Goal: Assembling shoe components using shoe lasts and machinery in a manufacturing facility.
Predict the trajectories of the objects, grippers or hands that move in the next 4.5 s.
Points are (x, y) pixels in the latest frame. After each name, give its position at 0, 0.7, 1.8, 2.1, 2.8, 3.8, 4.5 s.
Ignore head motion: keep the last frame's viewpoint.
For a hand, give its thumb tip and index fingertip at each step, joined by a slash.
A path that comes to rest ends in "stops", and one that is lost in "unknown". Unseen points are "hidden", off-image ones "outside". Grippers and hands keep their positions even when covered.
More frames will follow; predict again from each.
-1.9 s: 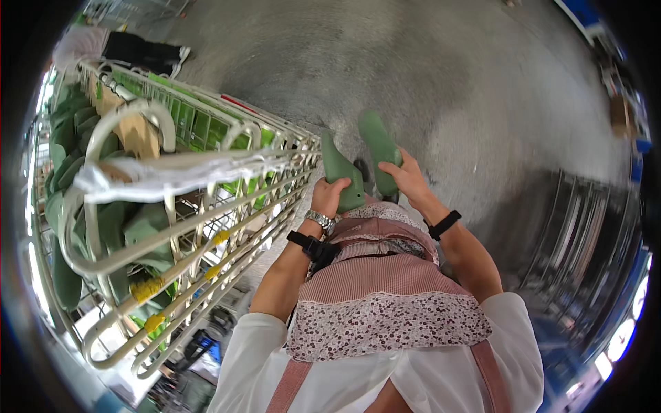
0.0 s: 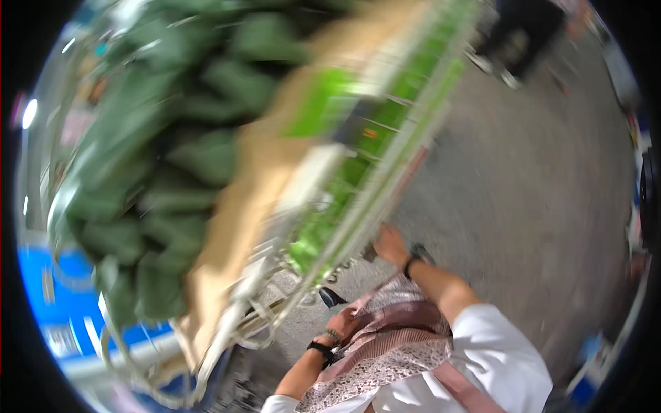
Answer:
pair of brown shoes: hidden (131, 190) (131, 190) (141, 189) (149, 128) outside outside
left hand: (360, 319)/(355, 311) (265, 329)/(265, 324) (132, 195)/(127, 200) (133, 186)/(133, 194) (151, 134)/(152, 130) (184, 100)/(181, 96) (156, 155)/(153, 167)
right hand: (376, 239)/(381, 230) (270, 308)/(274, 299) (184, 172)/(188, 171) (183, 152)/(186, 151) (146, 117)/(141, 118) outside (182, 86)/(182, 88)

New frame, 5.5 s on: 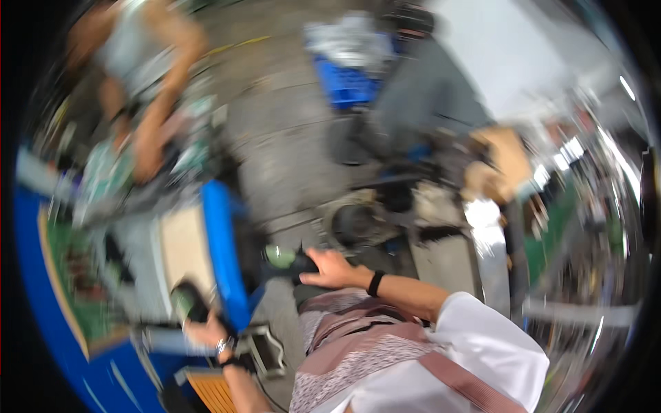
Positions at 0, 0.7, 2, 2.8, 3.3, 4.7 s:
black shoe: (192, 304) (461, 281) (477, 242) (467, 289) (469, 260) (486, 243)
black shoe: (290, 262) (505, 258) hidden (505, 257) (505, 257) (464, 238)
green shoe last: (183, 300) (459, 260) hidden (481, 248) (519, 274) hidden
green shoe last: (279, 256) (527, 254) hidden hidden hidden hidden
left hand: (210, 310)/(186, 317) (453, 280)/(442, 272) (457, 235)/(466, 235) (462, 298)/(438, 292) (467, 270)/(450, 254) (455, 240)/(464, 234)
right hand: (305, 278)/(311, 255) (496, 259)/(508, 249) (473, 236)/(484, 217) (489, 240)/(470, 236) (523, 271)/(510, 265) (475, 243)/(495, 205)

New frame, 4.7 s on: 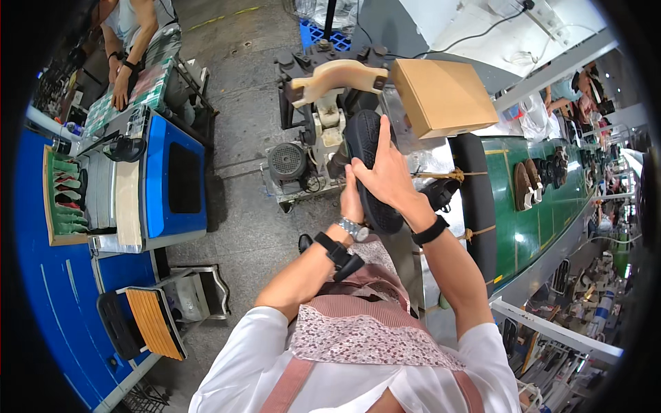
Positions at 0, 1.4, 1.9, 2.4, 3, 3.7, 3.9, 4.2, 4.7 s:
black shoe: (438, 193) (438, 193) (438, 193) (438, 193) (529, 201) (521, 209) (521, 209) hidden hidden
black shoe: (372, 170) (331, 239) (364, 237) (415, 211) (502, 196) (502, 196) (502, 196) hidden hidden
green shoe last: hidden (461, 284) (461, 284) (461, 284) (461, 284) (421, 320) (355, 352) (322, 328) (296, 390)
green shoe last: hidden (345, 174) (466, 223) (459, 281) (452, 282) (397, 317) (329, 335) (241, 343) (218, 395)
left hand: (347, 163)/(375, 167) (317, 231)/(325, 227) (373, 235)/(370, 217) (440, 215)/(437, 195) (506, 213)/(506, 204) (408, 300)/(399, 297) (354, 326)/(354, 319) (320, 306)/(346, 303) (291, 295)/(300, 294)
right hand: (358, 160)/(392, 116) (377, 168)/(360, 166) (452, 245)/(481, 230) (453, 279)/(460, 276) (435, 281)/(441, 275) (404, 314)/(390, 304) (329, 335)/(323, 320) (240, 343)/(242, 332) (213, 396)/(214, 386)

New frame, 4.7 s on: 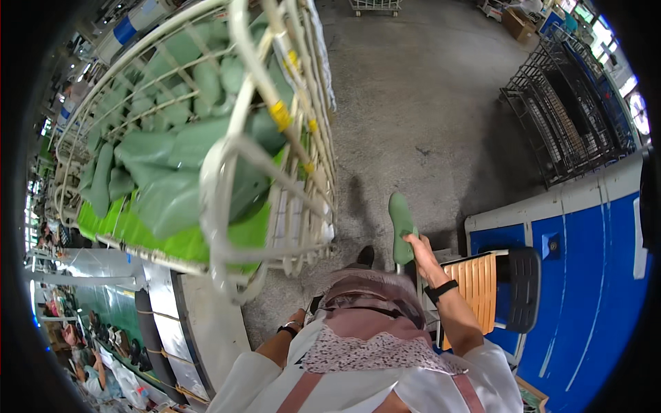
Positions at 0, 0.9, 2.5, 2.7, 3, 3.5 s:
green shoe last: (284, 266) (351, 103) hidden hidden hidden hidden
green shoe last: (402, 227) (381, 80) hidden hidden hidden hidden
left hand: (307, 320)/(302, 316) (361, 129)/(345, 143) (273, 136)/(274, 149) (283, 109)/(284, 115) (347, 102)/(350, 107) (403, 109)/(405, 114)
right hand: (407, 237)/(407, 234) (385, 79)/(384, 82) (246, 169)/(248, 179) (251, 152)/(246, 156) (310, 114)/(308, 121) (392, 130)/(390, 139)

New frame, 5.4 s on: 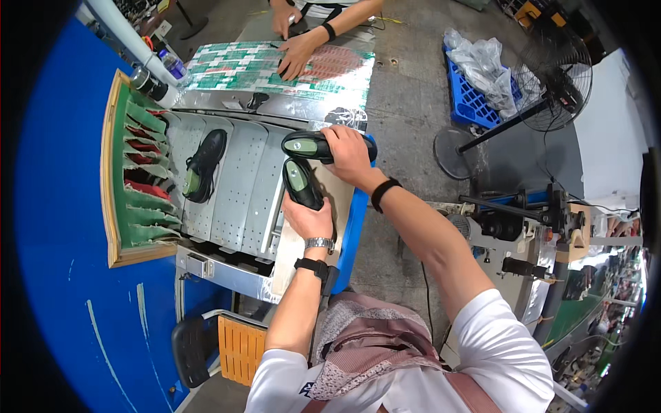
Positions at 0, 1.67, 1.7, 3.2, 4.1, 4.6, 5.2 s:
black shoe: (304, 186) (546, 284) (547, 284) (491, 337) (546, 291) stops
black shoe: (326, 147) (515, 319) (515, 319) (515, 319) (516, 314) (534, 286) (533, 278)
green shoe last: (295, 174) hidden hidden (548, 296) (530, 347) stops
green shoe last: (302, 146) hidden hidden (561, 327) (555, 316) hidden hidden
left hand: (324, 199)/(288, 188) (534, 270)/(536, 270) (532, 271)/(532, 272) (487, 338)/(478, 323) (528, 324)/(533, 308) (543, 283)/(539, 281) (525, 284)/(529, 290)
right hand: (327, 162)/(330, 135) (547, 273)/(556, 258) (546, 274)/(556, 259) (554, 282)/(543, 285) (529, 343)/(536, 342) (555, 290)/(568, 272) (545, 284)/(561, 265)

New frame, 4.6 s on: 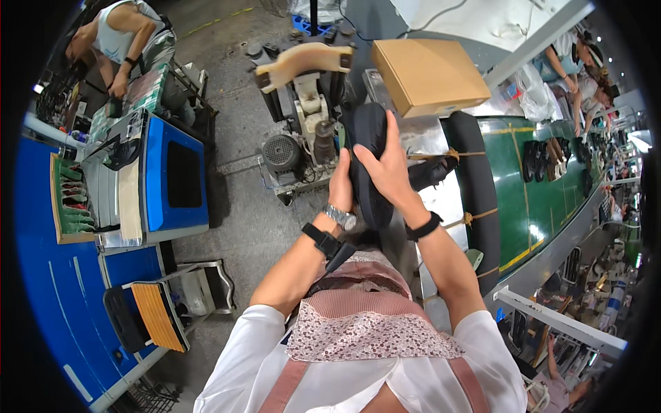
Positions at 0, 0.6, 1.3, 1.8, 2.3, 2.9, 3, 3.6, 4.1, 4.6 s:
black shoe: (432, 171) (432, 171) (432, 171) (432, 171) (432, 171) (459, 198) (485, 190) (524, 190) hidden hidden
black shoe: (370, 165) (363, 154) (365, 166) (285, 251) (417, 200) (466, 194) (495, 183) (500, 188) hidden hidden
green shoe last: (472, 259) (472, 259) (472, 259) (472, 259) (472, 259) (472, 259) (472, 259) (461, 280) (371, 315) (286, 312)
green shoe last: hidden hidden hidden (332, 162) (498, 274) (495, 278) (495, 279) (455, 292) (337, 340) (190, 361)
left hand: (342, 148)/(363, 153) (330, 164)/(360, 174) (331, 156)/(355, 155) (277, 240)/(278, 231) (422, 198)/(422, 184) (482, 181)/(472, 171) (506, 171)/(499, 158) (447, 269)/(442, 262) (364, 296)/(366, 291) (297, 276)/(310, 272)
right hand: (362, 147)/(394, 113) (329, 144)/(356, 107) (330, 167)/(370, 131) (313, 148)/(308, 138) (469, 281)/(493, 284) (446, 265)/(461, 259) (446, 262)/(458, 257) (421, 263)/(417, 288) (318, 297)/(322, 304) (199, 334)/(196, 332)

